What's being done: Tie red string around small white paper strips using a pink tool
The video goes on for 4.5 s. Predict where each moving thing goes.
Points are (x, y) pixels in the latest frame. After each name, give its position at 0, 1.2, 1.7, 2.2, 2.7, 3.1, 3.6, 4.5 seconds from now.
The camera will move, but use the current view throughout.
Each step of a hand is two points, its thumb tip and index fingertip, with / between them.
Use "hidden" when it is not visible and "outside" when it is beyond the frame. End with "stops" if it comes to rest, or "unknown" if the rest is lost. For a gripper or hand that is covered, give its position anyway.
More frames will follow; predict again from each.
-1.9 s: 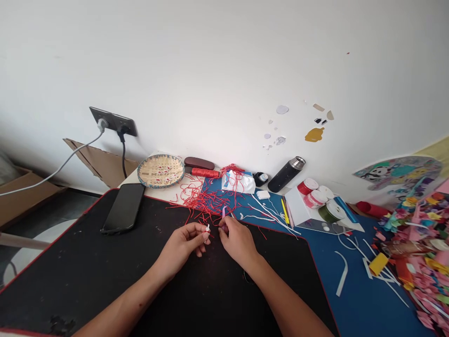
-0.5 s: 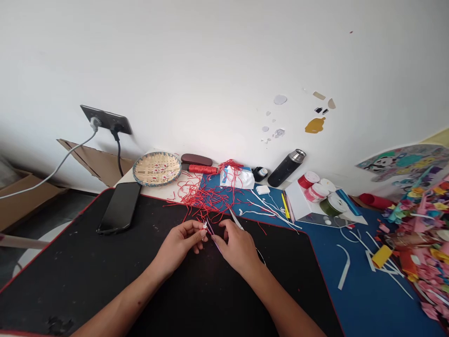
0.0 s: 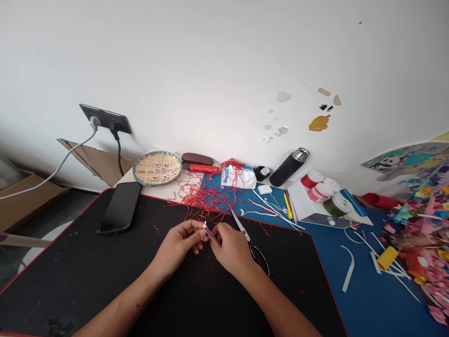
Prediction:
pink curved tweezers: (213, 236) (224, 246) (228, 242) (225, 239) (221, 233) (224, 235) (222, 235) (216, 234)
right hand: (212, 236)/(213, 237) (224, 231)/(215, 241) (224, 227)/(217, 237) (223, 227)/(214, 234) (223, 230)/(218, 234) (225, 234)/(219, 235) (223, 235)/(217, 234) (219, 236)/(216, 236)

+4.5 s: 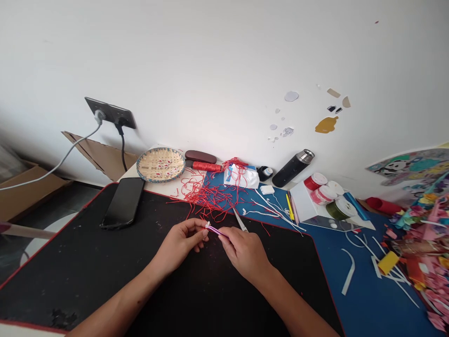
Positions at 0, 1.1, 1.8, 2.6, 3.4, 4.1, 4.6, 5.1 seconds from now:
pink curved tweezers: (219, 233) (217, 236) (213, 255) (218, 239) (214, 245) (217, 256) (220, 244) (223, 228)
right hand: (222, 235)/(218, 234) (219, 238)/(219, 242) (208, 244)/(203, 254) (222, 243)/(221, 246) (214, 248)/(208, 257) (213, 245)/(206, 251) (218, 243)/(211, 248) (220, 228)/(218, 235)

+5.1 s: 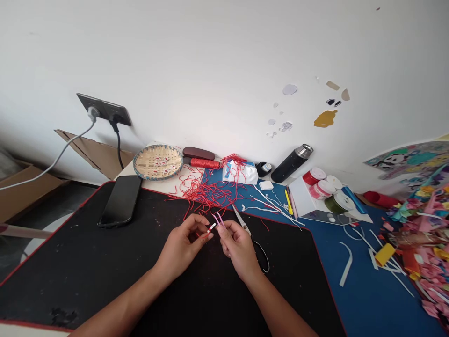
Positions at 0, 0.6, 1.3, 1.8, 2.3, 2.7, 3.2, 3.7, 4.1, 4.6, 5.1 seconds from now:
pink curved tweezers: (222, 224) (225, 225) (224, 227) (225, 224) (219, 225) (217, 229) (216, 227) (216, 228) (217, 231) (216, 231) (213, 228)
small white paper strip with red string: (211, 228) (210, 235) (210, 230) (207, 223) (204, 218) stops
left hand: (212, 233)/(208, 226) (213, 226)/(213, 226) (215, 233)/(214, 230) (210, 224)/(210, 221) (208, 222)/(209, 217) (210, 223)/(209, 220) (210, 223)/(210, 221) (210, 224)/(209, 222) (208, 227)/(210, 223) (209, 226)/(209, 223) (205, 224)/(207, 221)
right hand: (219, 224)/(217, 231) (218, 225)/(219, 232) (213, 228)/(212, 234) (218, 225)/(215, 230) (218, 227)/(210, 233) (215, 230)/(208, 235) (215, 229)/(208, 234) (216, 230)/(211, 236) (215, 232)/(211, 236) (216, 233)/(214, 235) (215, 232)/(216, 238)

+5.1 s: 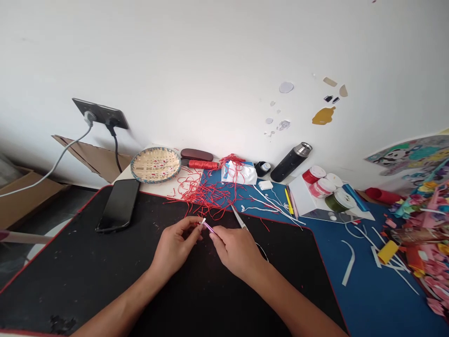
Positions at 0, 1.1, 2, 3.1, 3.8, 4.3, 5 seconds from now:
pink curved tweezers: (212, 230) (205, 253) (208, 257) (221, 216) (227, 220) stops
small white paper strip with red string: (203, 221) (204, 221) (200, 216) (208, 221) (213, 228) stops
left hand: (204, 226)/(206, 223) (208, 225)/(207, 222) (204, 219)/(202, 216) (210, 224)/(205, 221) (216, 232)/(209, 229) stops
right hand: (214, 234)/(215, 240) (203, 233)/(194, 246) (202, 242)/(193, 256) (216, 224)/(212, 227) (216, 226)/(213, 233) stops

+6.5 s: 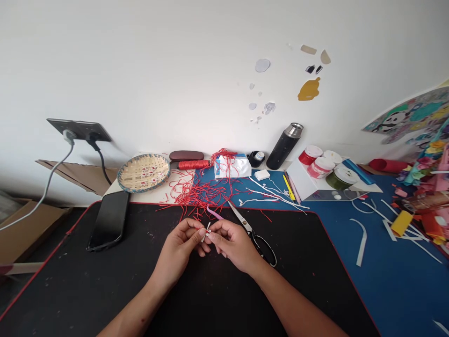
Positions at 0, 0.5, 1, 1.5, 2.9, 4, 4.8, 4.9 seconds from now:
small white paper strip with red string: (206, 231) (205, 233) (206, 231) (202, 234) (203, 235) (203, 234) (208, 245) (208, 243)
left hand: (209, 228)/(204, 231) (207, 227)/(203, 234) (206, 227)/(201, 235) (203, 224)/(199, 233) (205, 229)/(198, 236) (203, 226)/(197, 233) (210, 237)/(205, 240) (210, 237)/(204, 239)
right hand: (207, 233)/(208, 235) (206, 233)/(210, 240) (208, 231)/(211, 239) (206, 234)/(211, 243) (206, 238)/(215, 253) (203, 246)/(212, 259) (210, 234)/(212, 239) (210, 235)/(213, 239)

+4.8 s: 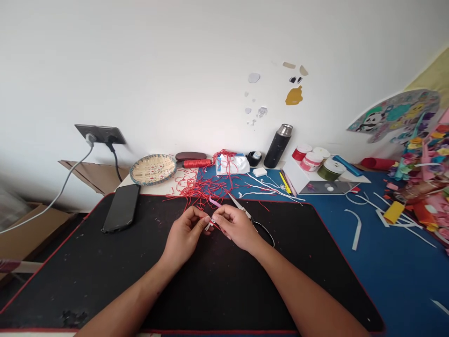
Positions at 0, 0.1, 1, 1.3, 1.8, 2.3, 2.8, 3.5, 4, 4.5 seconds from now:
small white paper strip with red string: (210, 225) (210, 223) (209, 215) (210, 216) (202, 213) stops
left hand: (212, 217)/(207, 221) (212, 215)/(207, 220) (214, 218)/(211, 217) (215, 219)/(211, 218) (207, 213)/(206, 216) (209, 214)/(206, 215) (208, 212)/(206, 214) stops
right hand: (212, 215)/(214, 222) (212, 214)/(214, 221) (220, 210)/(221, 203) (222, 211)/(221, 213) (219, 213)/(214, 213) (219, 207)/(216, 208) (219, 212)/(214, 217) stops

